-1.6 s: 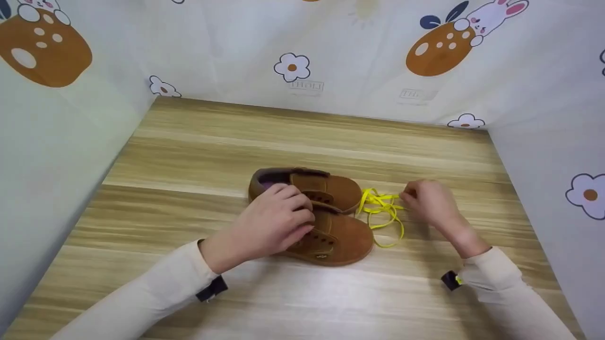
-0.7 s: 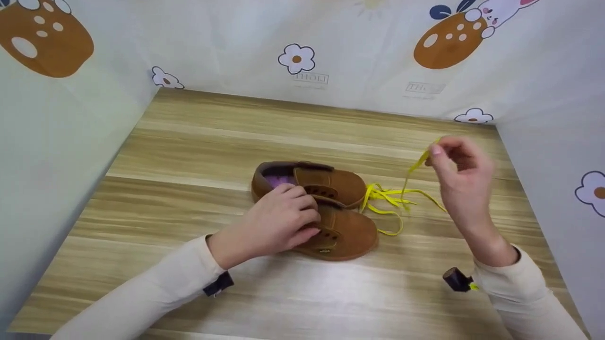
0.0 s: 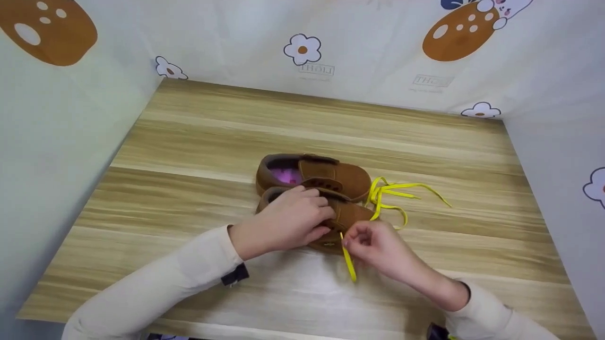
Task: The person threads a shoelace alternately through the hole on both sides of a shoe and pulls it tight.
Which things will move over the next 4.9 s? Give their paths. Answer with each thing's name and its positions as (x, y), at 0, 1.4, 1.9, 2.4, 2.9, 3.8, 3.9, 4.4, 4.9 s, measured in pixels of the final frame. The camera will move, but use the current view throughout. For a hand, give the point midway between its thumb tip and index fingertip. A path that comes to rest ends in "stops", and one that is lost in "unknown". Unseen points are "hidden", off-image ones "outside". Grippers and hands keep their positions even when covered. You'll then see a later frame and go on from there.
yellow shoelace: (353, 269) (357, 261) (343, 239) (336, 192) (337, 217) (348, 228) (348, 228) (351, 228) (353, 227)
left hand: (324, 229) (330, 224) (329, 185) (333, 127) (343, 198) (332, 202) (329, 200) (332, 196) (339, 195)
right hand: (341, 247) (340, 235) (342, 227) (343, 221) (338, 199) (338, 196) stops

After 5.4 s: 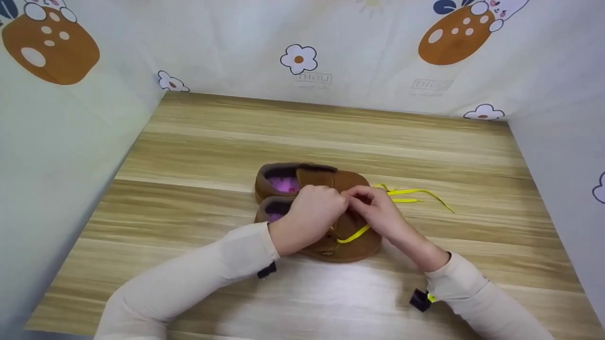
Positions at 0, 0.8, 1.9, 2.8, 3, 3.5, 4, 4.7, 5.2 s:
yellow shoelace: (352, 235) (338, 218) (340, 211) (341, 216) (341, 214) (341, 208) (340, 208) (339, 209) (337, 219)
left hand: (333, 204) (343, 166) (349, 170) (327, 213) (325, 232) (322, 232) (323, 232) (321, 230) (304, 212)
right hand: (338, 203) (352, 185) (353, 187) (333, 214) (336, 213) (338, 240) (338, 256) (333, 249) (340, 240)

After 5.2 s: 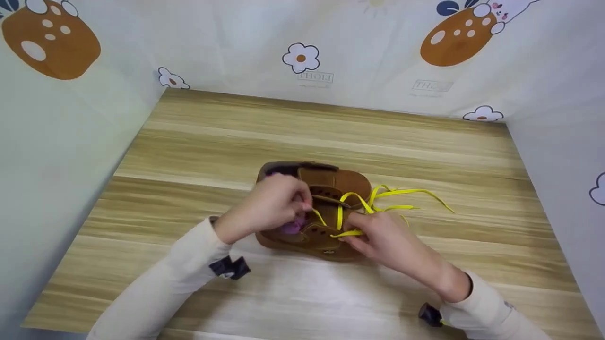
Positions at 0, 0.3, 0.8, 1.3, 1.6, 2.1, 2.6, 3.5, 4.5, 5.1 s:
yellow shoelace: (339, 217) (335, 222) (338, 220) (339, 219) (334, 218) (336, 220) (355, 221) (366, 219) (344, 223) (343, 223)
left hand: (306, 211) (289, 180) (298, 211) (292, 226) (272, 210) (291, 202) (293, 232) (321, 217) (324, 209) (325, 213)
right hand: (342, 239) (345, 214) (338, 220) (336, 221) (333, 226) (339, 230) (379, 203) (375, 162) (330, 202) (331, 203)

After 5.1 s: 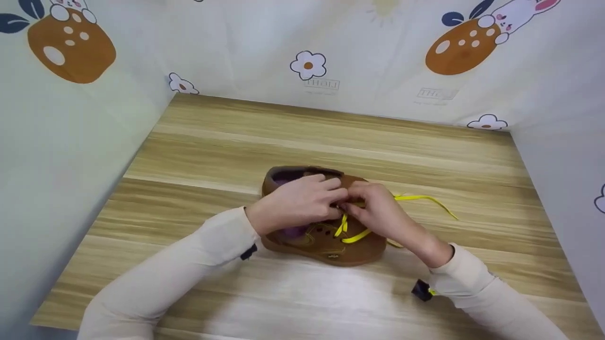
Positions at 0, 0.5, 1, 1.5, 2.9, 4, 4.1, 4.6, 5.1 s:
yellow shoelace: (348, 228) (348, 228) (346, 222) (342, 222) (340, 221) (338, 223) (338, 223) (338, 222) (339, 217)
left hand: (330, 217) (337, 217) (314, 198) (302, 223) (315, 220) (321, 232) (321, 232) (320, 230) (317, 229)
right hand: (337, 208) (341, 207) (349, 208) (346, 224) (335, 216) (336, 239) (336, 240) (340, 240) (328, 242)

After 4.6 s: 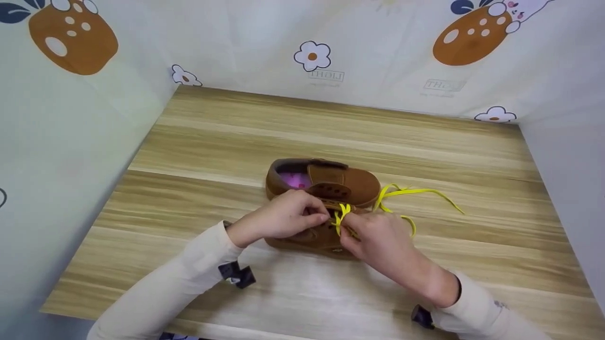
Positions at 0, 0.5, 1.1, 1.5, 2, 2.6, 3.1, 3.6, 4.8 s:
left hand: (324, 223) (320, 222) (302, 204) (266, 163) (290, 193) (298, 211) (298, 204) (338, 181) (323, 210)
right hand: (344, 233) (331, 235) (335, 223) (334, 219) (334, 220) (334, 220) (334, 220) (335, 198) (338, 200)

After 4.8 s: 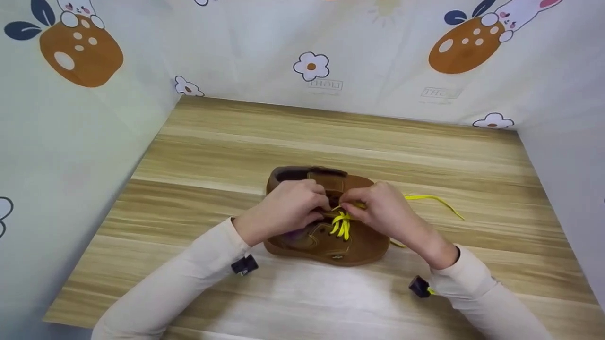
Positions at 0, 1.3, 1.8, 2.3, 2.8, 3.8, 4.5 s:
yellow shoelace: (341, 222) (340, 219) (338, 222) (338, 222) (338, 223) (324, 212) (324, 214)
left hand: (323, 217) (322, 217) (296, 222) (291, 217) (296, 236) (318, 225) (314, 231)
right hand: (337, 207) (335, 218) (331, 225) (330, 224) (331, 223) (320, 234) (320, 236)

